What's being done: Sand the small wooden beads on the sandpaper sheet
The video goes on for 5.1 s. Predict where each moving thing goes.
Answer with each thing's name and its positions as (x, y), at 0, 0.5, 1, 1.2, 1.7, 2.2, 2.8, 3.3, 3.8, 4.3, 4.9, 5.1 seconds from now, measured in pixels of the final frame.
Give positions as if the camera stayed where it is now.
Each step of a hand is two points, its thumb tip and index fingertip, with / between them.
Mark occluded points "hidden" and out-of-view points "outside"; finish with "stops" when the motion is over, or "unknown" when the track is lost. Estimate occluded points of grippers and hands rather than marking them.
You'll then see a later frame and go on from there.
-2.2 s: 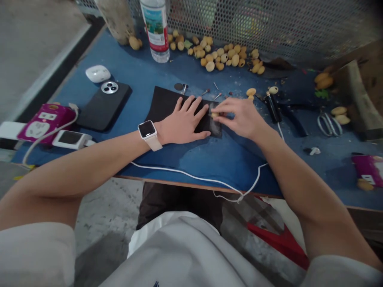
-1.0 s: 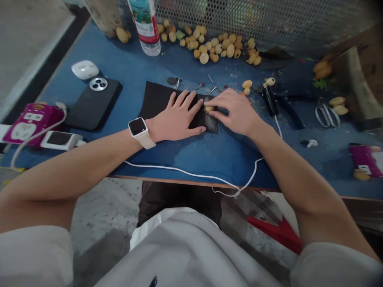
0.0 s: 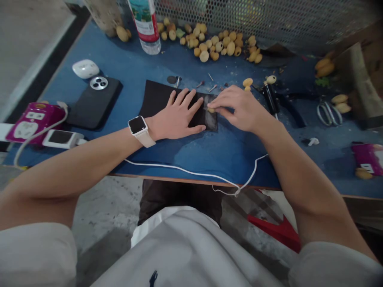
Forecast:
small wooden bead: (211, 109) (209, 110) (208, 105) (208, 116) (207, 105) (207, 117) (209, 107) (209, 111) (209, 108) (210, 116) (208, 103) (209, 115)
right hand: (213, 110)/(204, 111) (208, 112)/(203, 108) (206, 110)/(200, 106) (206, 115)/(197, 112) (206, 111)/(202, 107) (206, 115)/(202, 112) (208, 110)/(202, 107) (205, 114)/(204, 109) (206, 113)/(202, 111) (206, 117)/(202, 115) (204, 109)/(199, 104) (204, 115)/(199, 111)

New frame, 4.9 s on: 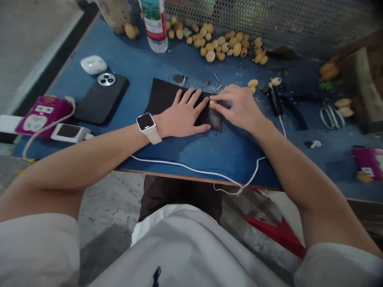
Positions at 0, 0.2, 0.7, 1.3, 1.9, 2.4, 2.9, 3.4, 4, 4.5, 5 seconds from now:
small wooden bead: (213, 103) (214, 115) (214, 110) (213, 117) (214, 107) (218, 108) (220, 107) (222, 111) (222, 114) (224, 121) (223, 120)
right hand: (209, 109)/(204, 103) (209, 115)/(204, 110) (211, 113)/(206, 110) (210, 117)/(203, 113) (213, 111)/(209, 107) (217, 111)/(218, 108) (217, 110)/(214, 104) (217, 115)/(216, 113) (219, 119)/(220, 117) (220, 122)/(218, 121) (219, 125)/(221, 124)

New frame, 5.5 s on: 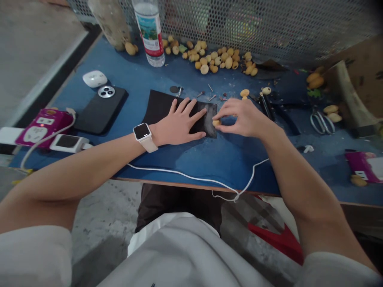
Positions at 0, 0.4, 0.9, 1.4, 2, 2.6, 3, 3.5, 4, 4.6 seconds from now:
small wooden bead: (216, 123) (215, 116) (215, 109) (217, 106) (214, 107) (212, 112) (210, 116) (207, 122) hidden hidden
right hand: (214, 128)/(212, 127) (213, 119)/(208, 116) (212, 110)/(207, 106) (217, 105)/(211, 104) (215, 108)/(208, 105) (211, 114)/(208, 111) (209, 119)/(202, 117) (207, 124)/(196, 123) (210, 127)/(192, 131) (206, 125)/(194, 126)

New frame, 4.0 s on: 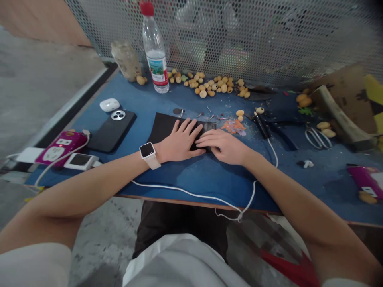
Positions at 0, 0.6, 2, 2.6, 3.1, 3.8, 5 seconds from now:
right hand: (210, 143)/(193, 147) (206, 141)/(195, 142) (206, 138)/(206, 138) (205, 141)/(202, 139) (204, 141)/(201, 140) (204, 137)/(200, 137) (205, 142)/(199, 142)

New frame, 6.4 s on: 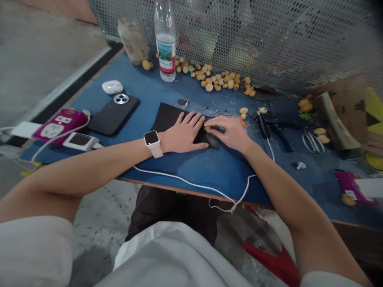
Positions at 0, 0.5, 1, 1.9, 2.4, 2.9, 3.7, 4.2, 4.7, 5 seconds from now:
small wooden bead: (208, 128) (208, 129) (207, 130) (208, 131) (208, 139) (207, 134) stops
right hand: (206, 130)/(201, 129) (207, 130)/(203, 129) (207, 132)/(202, 131) (209, 135)/(203, 134) (207, 138)/(201, 137) (206, 136)/(202, 135) (206, 137)/(203, 136) (207, 138)/(200, 135) (209, 136)/(198, 133) (208, 135)/(204, 133)

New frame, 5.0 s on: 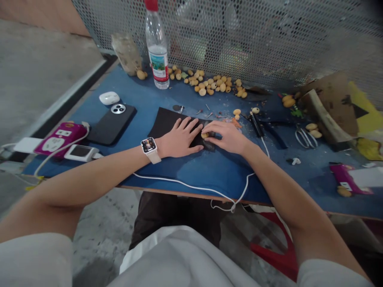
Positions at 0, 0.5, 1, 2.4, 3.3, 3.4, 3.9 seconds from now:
small wooden bead: (205, 136) (203, 137) (203, 139) (201, 143) (209, 146) (209, 147) (199, 146)
right hand: (205, 137)/(201, 136) (204, 139)/(198, 140) (204, 142)/(201, 143) (203, 147)/(200, 148) (205, 151)/(203, 150) (204, 149)/(202, 149) (200, 149)/(197, 149)

